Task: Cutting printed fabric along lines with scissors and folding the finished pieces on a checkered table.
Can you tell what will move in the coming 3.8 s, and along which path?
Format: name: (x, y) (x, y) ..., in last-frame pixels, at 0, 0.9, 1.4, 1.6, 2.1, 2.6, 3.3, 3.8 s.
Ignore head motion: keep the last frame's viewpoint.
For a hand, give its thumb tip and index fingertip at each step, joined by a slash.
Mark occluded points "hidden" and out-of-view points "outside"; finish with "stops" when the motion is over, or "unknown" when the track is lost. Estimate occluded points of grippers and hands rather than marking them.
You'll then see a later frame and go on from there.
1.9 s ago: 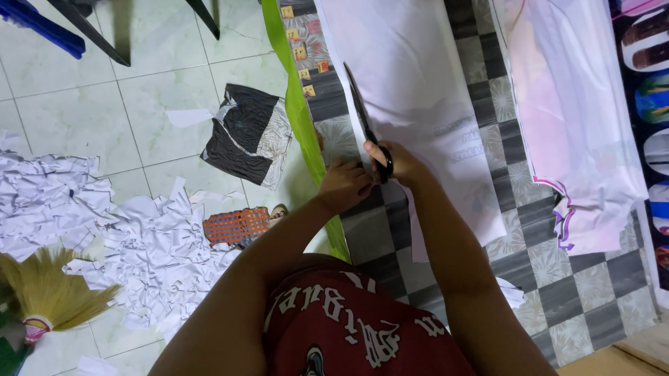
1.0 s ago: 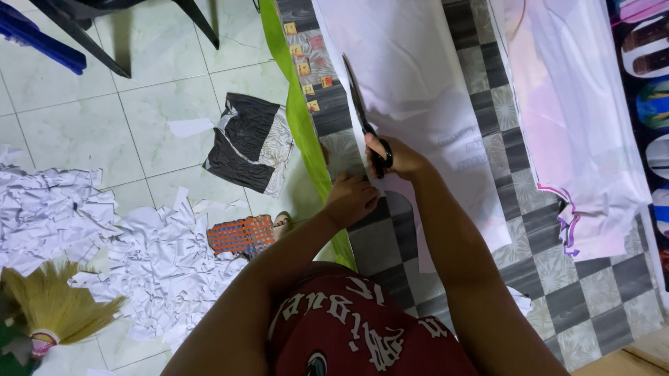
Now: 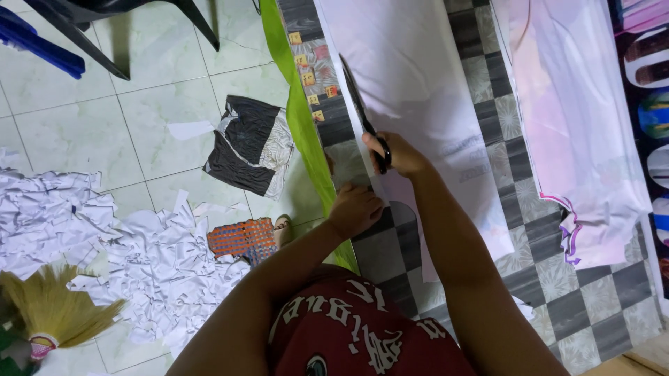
black scissors: (366, 122) (356, 94) (351, 81) (351, 78) (342, 54) (336, 42) (326, 22) (334, 83)
right hand: (361, 134)/(372, 157) (351, 108)/(363, 132) (344, 93)/(358, 117) (346, 91)/(360, 117) (338, 66)/(349, 94) (333, 55)/(345, 83) (323, 36)/(337, 64) (341, 116)/(353, 127)

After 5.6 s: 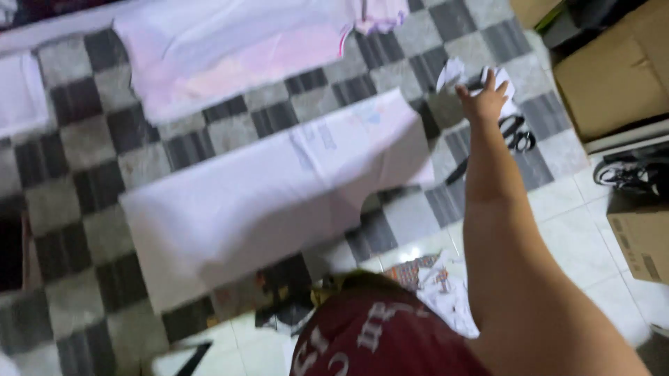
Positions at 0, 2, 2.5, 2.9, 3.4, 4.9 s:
pastel fabric shirt panel with pink edge: (246, 47) (246, 47) (246, 47) (246, 47) (269, 38) (293, 207)
right hand: (457, 89)/(491, 72) (409, 276)/(408, 263) (361, 123)/(374, 99) (384, 89)/(390, 67) outside (464, 100)/(469, 101)

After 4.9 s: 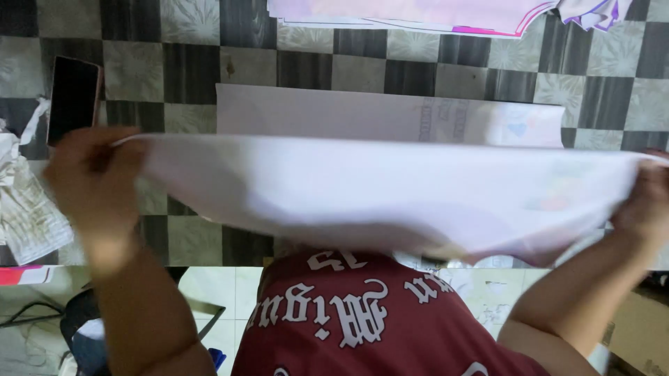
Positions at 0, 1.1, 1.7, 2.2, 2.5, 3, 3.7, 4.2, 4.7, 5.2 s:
pastel fabric shirt panel with pink edge: (392, 193) (381, 160) (371, 160) (380, 159) (387, 158) (383, 154) (387, 167) (387, 167) (372, 179) (365, 185)
left hand: (139, 139)/(131, 130) (223, 84)/(221, 85) (277, 120)/(261, 84) (280, 122)/(264, 86) (283, 117)/(264, 86) (281, 118)/(263, 88) (271, 156)/(256, 119) (198, 184)/(183, 160) (219, 133)/(209, 107) (218, 117)/(215, 107)
right hand: (624, 158)/(631, 164) (519, 110)/(520, 113) (508, 148)/(536, 145) (548, 157)/(556, 156) (564, 160)/(583, 160) (517, 119)/(522, 116) (475, 132)/(507, 117) (251, 237)/(246, 197) (212, 241)/(212, 233) (238, 258)/(236, 249)

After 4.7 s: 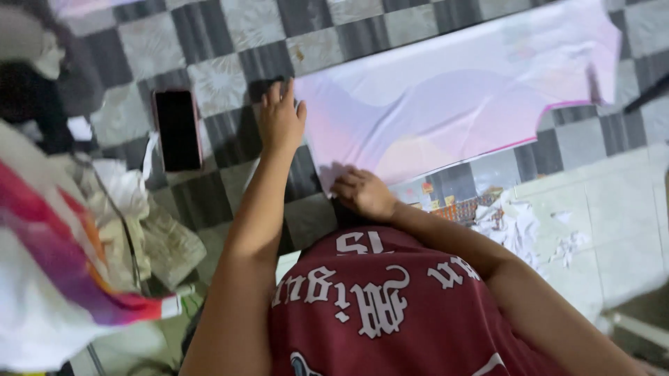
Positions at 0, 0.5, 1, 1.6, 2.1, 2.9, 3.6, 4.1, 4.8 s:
white folded fabric shirt panel: hidden hidden (538, 77) (571, 51) (562, 48) (617, 45) (288, 31) (298, 128) (258, 26)
pastel fabric shirt panel with pink edge: (450, 104) (450, 109) (552, 47) (521, 77) (540, 60) (536, 48) (319, 11) (296, 114) (276, 34)
left hand: (302, 107)/(291, 84) (298, 93)/(294, 84) outside outside (470, 76)/(439, 52) (422, 103)/(435, 84) (180, 82)/(171, 58) (254, 201)/(254, 192) (171, 27)/(171, 23)
right hand: (334, 197)/(331, 190) (383, 183)/(376, 179) (590, 104)/(595, 92) (623, 76)/(651, 48) (459, 41)/(448, 40) outside (447, 12)/outside (377, 162)/(377, 158) outside

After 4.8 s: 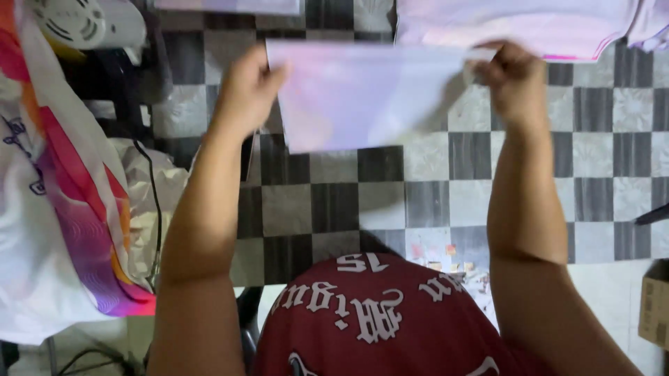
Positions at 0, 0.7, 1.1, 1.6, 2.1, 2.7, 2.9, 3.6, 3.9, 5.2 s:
white folded fabric shirt panel: (371, 94) (345, 141) (347, 171) (346, 142) (276, 15) outside outside outside stops
pastel fabric shirt panel with pink edge: (371, 94) (345, 136) (347, 161) (346, 142) (276, 15) outside outside outside stops
colorful printed fabric with slogan: (57, 198) (57, 198) (57, 198) (57, 198) (57, 198) (57, 198) (57, 198) (57, 198) (41, 177) (237, 172)
left hand: (288, 72)/(288, 67) (291, 204)/(296, 195) (286, 172)/(283, 169) (302, 156)/(289, 151) outside outside outside outside outside outside
right hand: (475, 64)/(476, 54) (420, 199)/(415, 193) (423, 164)/(422, 162) (389, 154)/(407, 152) (349, 1)/outside outside (295, 1)/outside (329, 180)/(320, 163) (323, 181)/(309, 167) (459, 19)/(463, 16)

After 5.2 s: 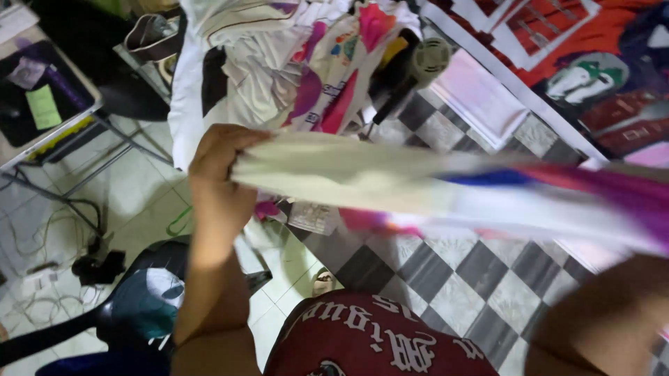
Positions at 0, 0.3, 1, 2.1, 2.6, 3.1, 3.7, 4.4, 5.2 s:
colorful printed fabric with slogan: (439, 188) (457, 263) (623, 301) (522, 360) (535, 364) (548, 369) (532, 360) (537, 347) (510, 343)
left hand: (249, 165)/(265, 137) (379, 164)/(412, 162) (526, 219)/(598, 218) (413, 291)/(425, 285) unknown

